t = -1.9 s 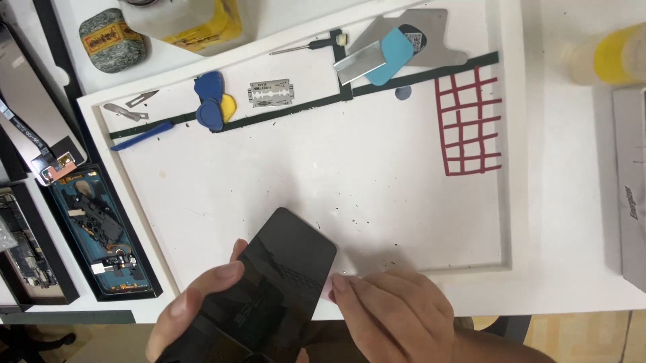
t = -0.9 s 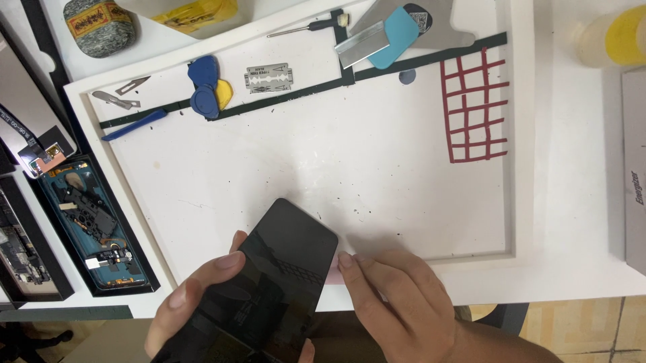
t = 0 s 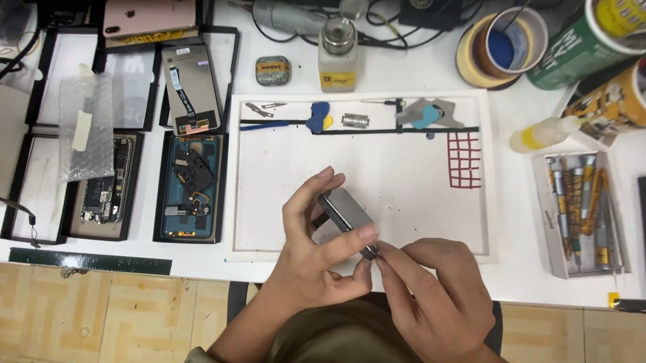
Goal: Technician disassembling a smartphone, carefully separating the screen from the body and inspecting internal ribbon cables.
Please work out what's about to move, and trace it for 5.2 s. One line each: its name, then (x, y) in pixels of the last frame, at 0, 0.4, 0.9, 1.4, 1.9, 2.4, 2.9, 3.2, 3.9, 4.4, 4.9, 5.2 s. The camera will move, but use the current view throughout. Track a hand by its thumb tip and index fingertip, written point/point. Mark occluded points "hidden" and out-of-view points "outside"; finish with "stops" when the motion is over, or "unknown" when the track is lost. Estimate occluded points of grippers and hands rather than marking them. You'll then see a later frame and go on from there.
black smartphone body: (346, 224) (346, 243) (364, 236) (405, 226) (449, 228) (456, 212) (476, 212) (472, 208) (483, 209) (487, 214) (482, 218) (479, 226)
smartphone screen panel with ribbon cable: (352, 215) (352, 240) (370, 241) (409, 231) (449, 235) (457, 221) (478, 226) (474, 222) (479, 222) (483, 227) (482, 229) (479, 237)
thin pink pry card: (378, 252) (311, 311) (394, 270) (461, 236) hidden hidden hidden hidden hidden hidden hidden hidden
left hand: (363, 251)/(372, 231) (373, 256)/(297, 244) (371, 272)/(360, 214) (379, 236)/(414, 194) (456, 248)/(464, 200) (460, 227)/(465, 178) (466, 227)/(479, 211) (481, 230)/(478, 211) (491, 210)/(488, 213) (491, 219)/(491, 223) (486, 221)/(485, 229) (486, 234)/(483, 239)
right hand: (389, 252)/(385, 248) (365, 264)/(361, 256) (385, 178)/(371, 179) (430, 173)/(432, 193) (501, 204)/(496, 207) (492, 224)/(485, 216) (478, 225)/(478, 222) (473, 221)/(472, 225) (460, 224)/(463, 227) (456, 227)/(457, 227) (472, 228)/(472, 237) (499, 243)/(497, 242)

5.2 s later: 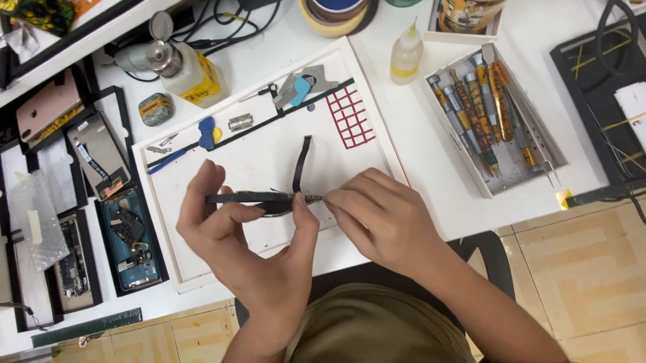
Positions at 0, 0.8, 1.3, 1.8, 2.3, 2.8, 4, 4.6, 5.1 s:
black smartphone body: (262, 200) (240, 236) (227, 208) (179, 221) (160, 229) (176, 193) (194, 193) stops
smartphone screen panel with ribbon cable: (268, 210) (242, 212) (229, 213) (183, 222) (170, 228) (198, 202) (213, 180) stops
thin pink pry card: hidden (287, 167) (218, 224) hidden hidden hidden (330, 158) (335, 157) (325, 162)
left hand: (293, 200)/(254, 213) (293, 239)/(186, 303) (238, 231)/(148, 284) (228, 306)/(160, 324) (163, 260)/(104, 241) (200, 222)/(166, 195) (234, 194)/(194, 182) (229, 194)/(191, 181) (228, 195)/(190, 183)
right hand: (332, 200)/(329, 200) (328, 174)/(318, 156) (267, 245)/(274, 176) (209, 237)/(203, 180) (215, 232)/(172, 196) (231, 225)/(183, 162) (336, 162)/(351, 161) (343, 162)/(355, 161) (336, 166)/(348, 165)

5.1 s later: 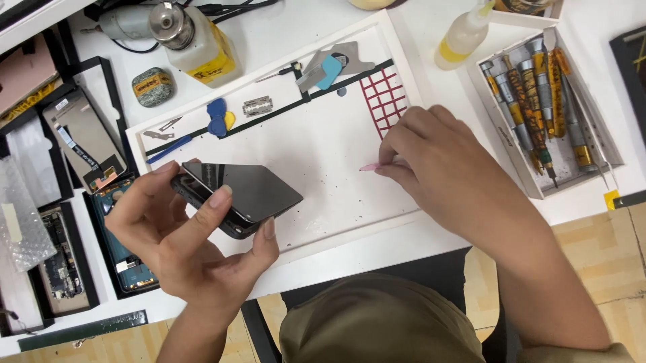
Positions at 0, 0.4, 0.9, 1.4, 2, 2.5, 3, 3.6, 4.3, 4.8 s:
black smartphone body: (222, 207) (226, 212) (226, 209) (233, 212) (221, 214) (207, 232) (113, 257) (164, 241) (99, 282) (97, 285)
smartphone screen panel with ribbon cable: (244, 190) (248, 193) (244, 194) (245, 195) (238, 196) (215, 227) (122, 254) (168, 229) (170, 220) (222, 181)
thin pink pry card: (371, 167) (301, 223) (298, 204) (325, 195) (356, 185) (286, 121) (270, 105) stops
left hand: (262, 208)/(222, 198) (265, 212)/(226, 207) (269, 214)/(230, 203) (271, 222)/(237, 209) (265, 215)/(232, 201) (261, 239)/(199, 220) (138, 250)/(41, 181) (157, 269)/(49, 218) (149, 283)/(5, 233) (146, 285)/(1, 224)
right hand: (380, 170)/(394, 169) (317, 224)/(315, 220) (311, 210)/(302, 201) (322, 201)/(304, 196) (369, 199)/(359, 180) (293, 130)/(281, 128) (212, 181)/(182, 122) (208, 263)/(181, 165) (237, 251)/(216, 169) (235, 251)/(217, 162)

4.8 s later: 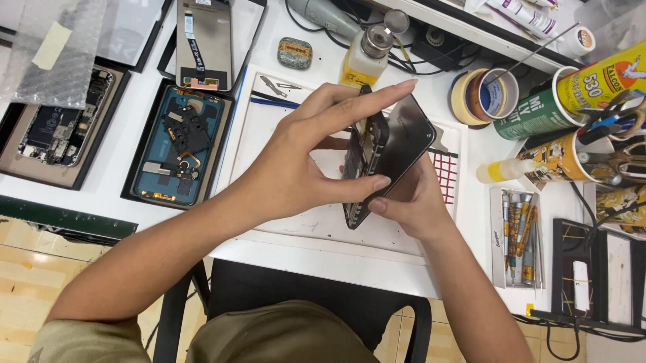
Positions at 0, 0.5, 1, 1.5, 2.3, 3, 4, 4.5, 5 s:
black smartphone body: (363, 161) (378, 152) (385, 143) (371, 131) (344, 125) (308, 163) (262, 210) (248, 189) (286, 184)
smartphone screen panel with ribbon cable: (398, 151) (416, 154) (459, 159) (497, 177) (511, 177) (468, 244) (407, 311) (431, 305) (440, 228)
left hand: (382, 182)/(402, 88) (390, 182)/(406, 81) (390, 182)/(392, 66) (360, 191)/(343, 51) (359, 160)/(224, 19) (296, 177)/(185, 74) (191, 223)/(169, 148) (172, 187)/(162, 117) (246, 142)/(261, 111)
right hand: (371, 203)/(387, 137) (393, 203)/(408, 117) (425, 201)/(455, 118) (455, 211)/(448, 157) (495, 208)/(524, 132) (447, 269)/(483, 199) (373, 344)/(446, 297) (422, 340)/(475, 276) (475, 249)/(428, 190)

